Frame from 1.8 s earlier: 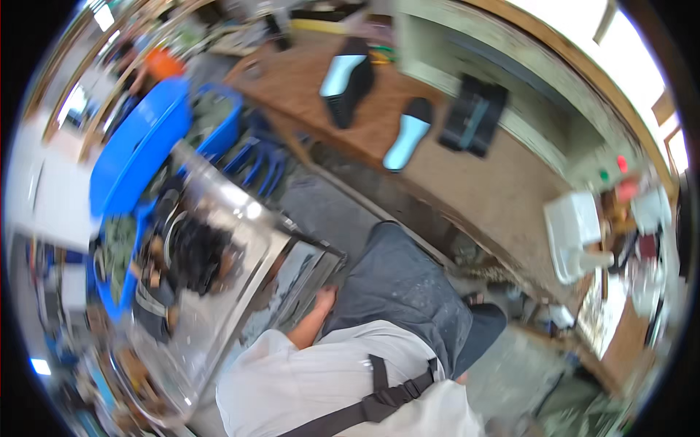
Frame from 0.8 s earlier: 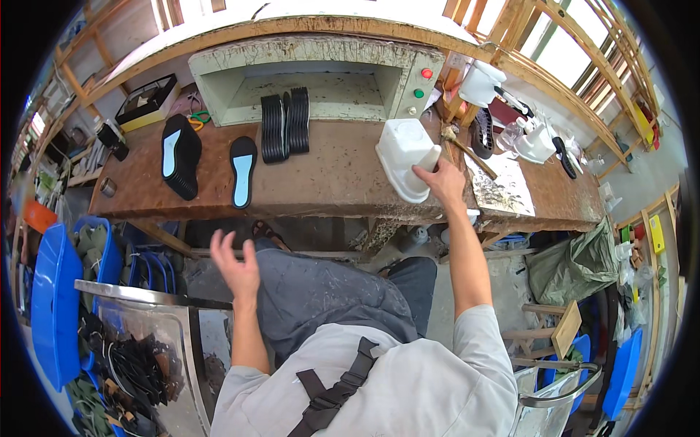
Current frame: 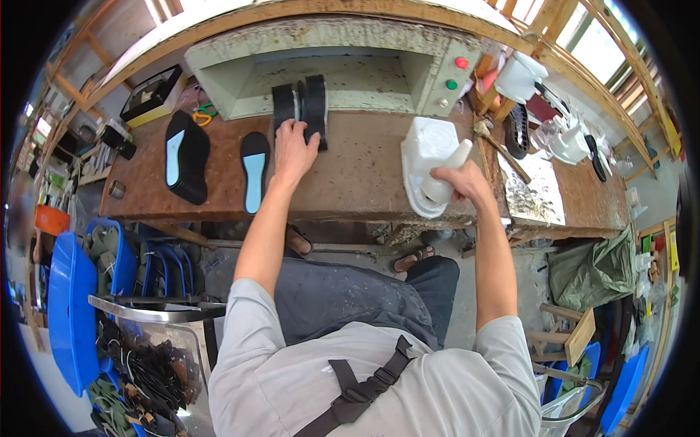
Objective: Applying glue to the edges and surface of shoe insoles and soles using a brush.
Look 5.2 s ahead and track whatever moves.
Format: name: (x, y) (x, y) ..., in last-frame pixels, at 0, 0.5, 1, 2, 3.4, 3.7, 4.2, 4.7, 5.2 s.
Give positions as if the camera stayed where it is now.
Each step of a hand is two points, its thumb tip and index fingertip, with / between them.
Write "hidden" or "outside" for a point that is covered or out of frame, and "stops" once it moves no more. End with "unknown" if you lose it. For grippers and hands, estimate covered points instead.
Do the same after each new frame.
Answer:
white conical cap: (445, 177) (482, 168) (481, 173) stops
stack of black and blue insoles: (315, 109) (317, 105) (322, 128) (317, 231) (338, 250) (355, 242) (354, 226) (340, 138) (320, 115)
stack of black and blue insoles: (284, 106) (284, 106) (284, 106) (284, 106) (284, 106) (284, 106) (284, 106) (284, 106) (278, 124)
left hand: (317, 138)/(304, 125) (329, 137)/(303, 118) (320, 139)/(294, 130) (340, 244)/(344, 217) (347, 258)/(360, 234) (357, 256)/(361, 229) (348, 248)/(365, 219) (335, 140)/(347, 148) (274, 142)/(281, 136)
right hand: (437, 171)/(449, 181) (486, 153)/(479, 162) (483, 199)/(495, 192) (355, 288)/(367, 236) (372, 295)/(370, 239) (367, 292)/(370, 236) (362, 288)/(372, 225) (339, 187)/(360, 152) (329, 159)/(350, 132)

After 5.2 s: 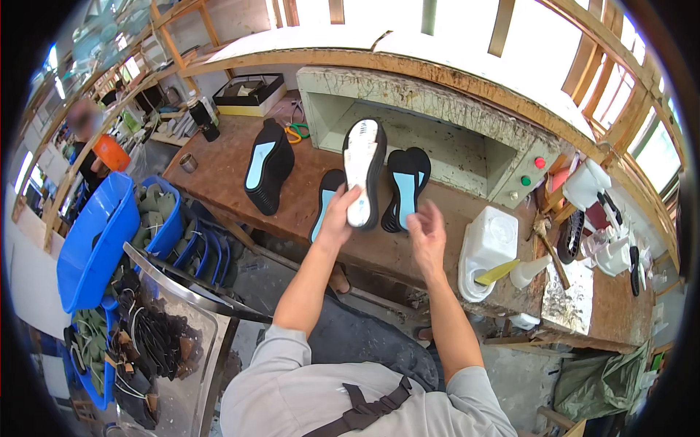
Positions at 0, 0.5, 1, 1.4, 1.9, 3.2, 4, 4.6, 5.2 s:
stack of black and blue insoles: (363, 173) (378, 251) (378, 270) (385, 272) (383, 275) (366, 175) stops
black-edged insole with white underside: hidden hidden hidden hidden hidden hidden (388, 157) (450, 275) (418, 265)
left hand: (355, 187)/(361, 183) (388, 270)/(396, 259) (386, 288)/(397, 276) (385, 287)/(398, 274) (379, 290)/(399, 279) (361, 217)/(345, 191) (383, 166)/(375, 172) outside outside
right hand: (399, 221)/(424, 199) (396, 305)/(405, 263) (395, 326)/(406, 278) (398, 329)/(409, 279) (384, 339)/(408, 277) (374, 233)/(396, 210) (420, 320)/(426, 304) (435, 325)/(435, 309) (418, 330)/(424, 312)

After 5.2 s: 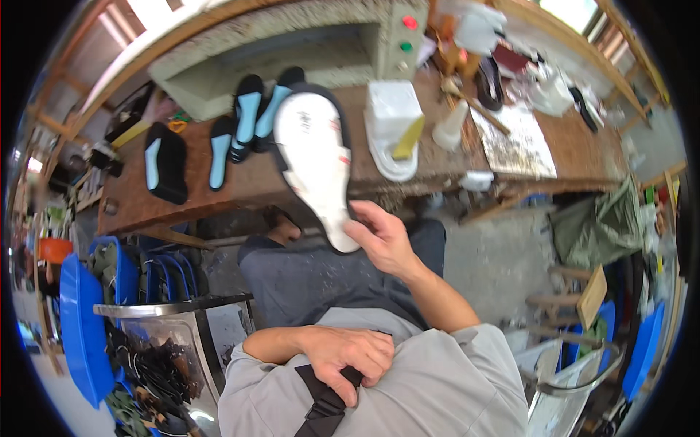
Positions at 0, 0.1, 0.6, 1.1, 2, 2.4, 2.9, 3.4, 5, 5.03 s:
yellow glue brush: (408, 139) (408, 139) (408, 139) (408, 139) (433, 145) (435, 157) (439, 170) (430, 155) (422, 163) (423, 164)
black-edged insole with white underside: (316, 164) (298, 172) (327, 202) (345, 195) (288, 179) (318, 179) (340, 178) (319, 167) (313, 180) (313, 180)
left hand: (343, 405)/(364, 382) (342, 394)/(372, 373) (288, 170)/(320, 143) (327, 208)/(338, 162) (332, 205)/(296, 161) (352, 182)/(316, 144) (352, 182)/(328, 146) (312, 164)/(319, 150) (317, 181)/(314, 170) (316, 182)/(314, 171)
right hand: (349, 230)/(347, 209) (345, 234)/(343, 214) (368, 243)/(366, 232) (370, 245)/(370, 231) (435, 154)/(436, 137) (438, 165)/(437, 158) (439, 167)/(438, 163) (425, 158)/(424, 149) (422, 165)/(419, 158) (421, 168)/(418, 161)

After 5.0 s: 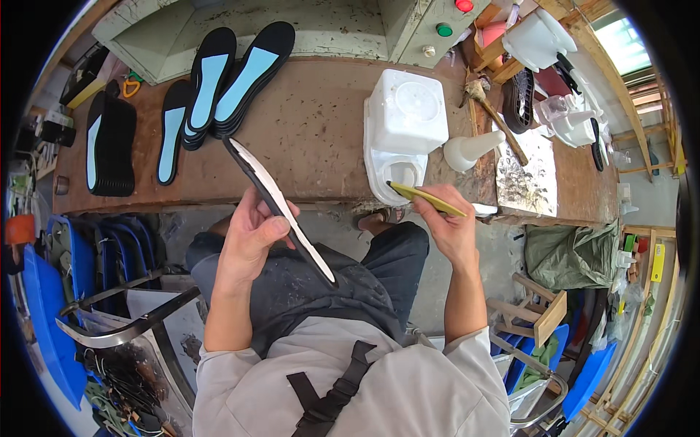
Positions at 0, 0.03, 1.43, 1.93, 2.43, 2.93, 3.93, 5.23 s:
yellow glue brush: (428, 200) (429, 202) outside outside outside outside outside outside
black-edged insole with white underside: (279, 210) (278, 210) (288, 275) (315, 294) (299, 293) (311, 292) (303, 295) (342, 295)
left hand: (284, 220)/(281, 187) (283, 222)/(280, 189) (256, 268)/(277, 221) (275, 264)/(307, 264) (270, 300)/(283, 229) (273, 271)/(304, 258) (273, 291)/(298, 243) (297, 256)/(346, 256)
right hand: (424, 197)/(423, 187) (422, 199)/(420, 190) (399, 365)/(396, 343) (408, 381)/(409, 365) (396, 357)/(396, 336) (418, 383)/(412, 365) (434, 370)/(422, 353) (431, 377)/(430, 365)

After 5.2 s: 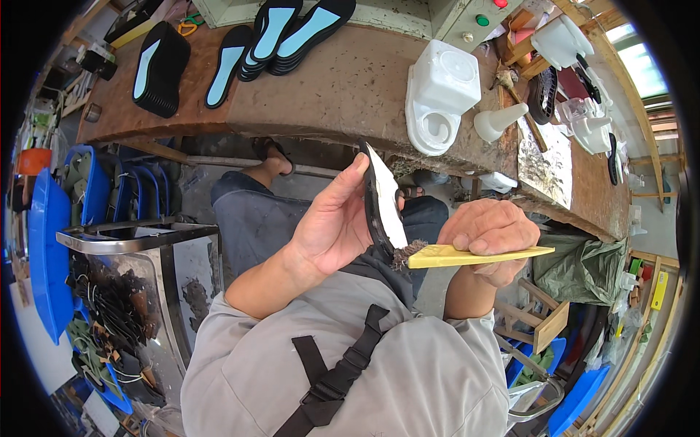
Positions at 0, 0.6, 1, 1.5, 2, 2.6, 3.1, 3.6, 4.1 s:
yellow glue brush: (475, 256) (444, 184) (466, 221) (463, 146) (458, 146) (484, 139) (477, 152) (473, 212) (480, 200)
black-edged insole with white underside: (382, 203) (362, 179) (347, 147) (325, 171) (354, 165) (385, 172) (401, 201) (403, 209) (400, 217)
left hand: (347, 157)/(391, 166) (336, 153)/(372, 137) (344, 165)/(353, 111) (355, 153)/(325, 121) (368, 158)/(350, 137) (388, 161)/(378, 173) (404, 195)/(399, 232) (400, 196)/(396, 242) (397, 199)/(391, 253)
right hand: (475, 269)/(475, 248) (445, 190)/(436, 178) (459, 230)/(449, 213) (459, 143)/(458, 139) (451, 144)/(451, 140) (480, 141)/(479, 129) (470, 156)/(470, 139) (477, 208)/(464, 205) (484, 204)/(480, 185)

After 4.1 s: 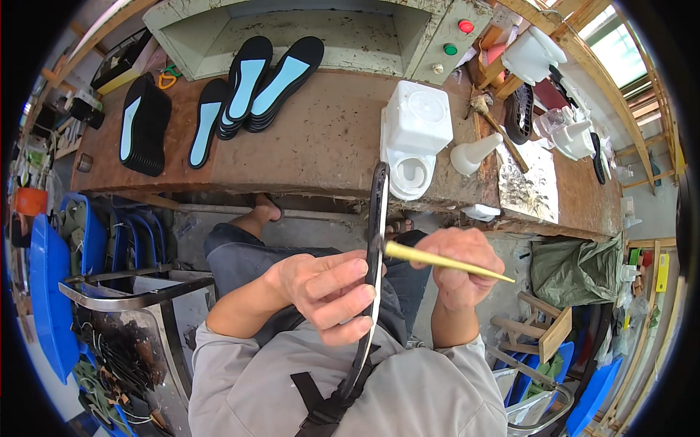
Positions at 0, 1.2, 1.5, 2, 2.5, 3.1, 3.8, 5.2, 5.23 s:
yellow glue brush: (444, 261) (425, 269) (429, 286) (423, 297) (424, 304) (421, 306) (421, 309) (445, 306) (452, 300)
black-edged insole with white underside: (372, 281) (337, 253) (338, 250) (343, 264) (344, 272) (344, 272) (339, 277) (333, 282) (334, 282)
left hand: (370, 261)/(365, 316) (297, 228)/(333, 216) (297, 225)/(338, 217) (312, 232)/(352, 235) (315, 240)/(361, 245) (315, 242)/(358, 244) (320, 246)/(361, 249) (313, 245)/(368, 252) (314, 244)/(369, 252)
right hand: (448, 265)/(444, 247) (419, 278)/(416, 260) (424, 297)/(423, 274) (428, 316)/(421, 289) (424, 325)/(423, 297) (418, 324)/(418, 296) (423, 330)/(420, 303) (443, 319)/(443, 297) (450, 313)/(450, 292)

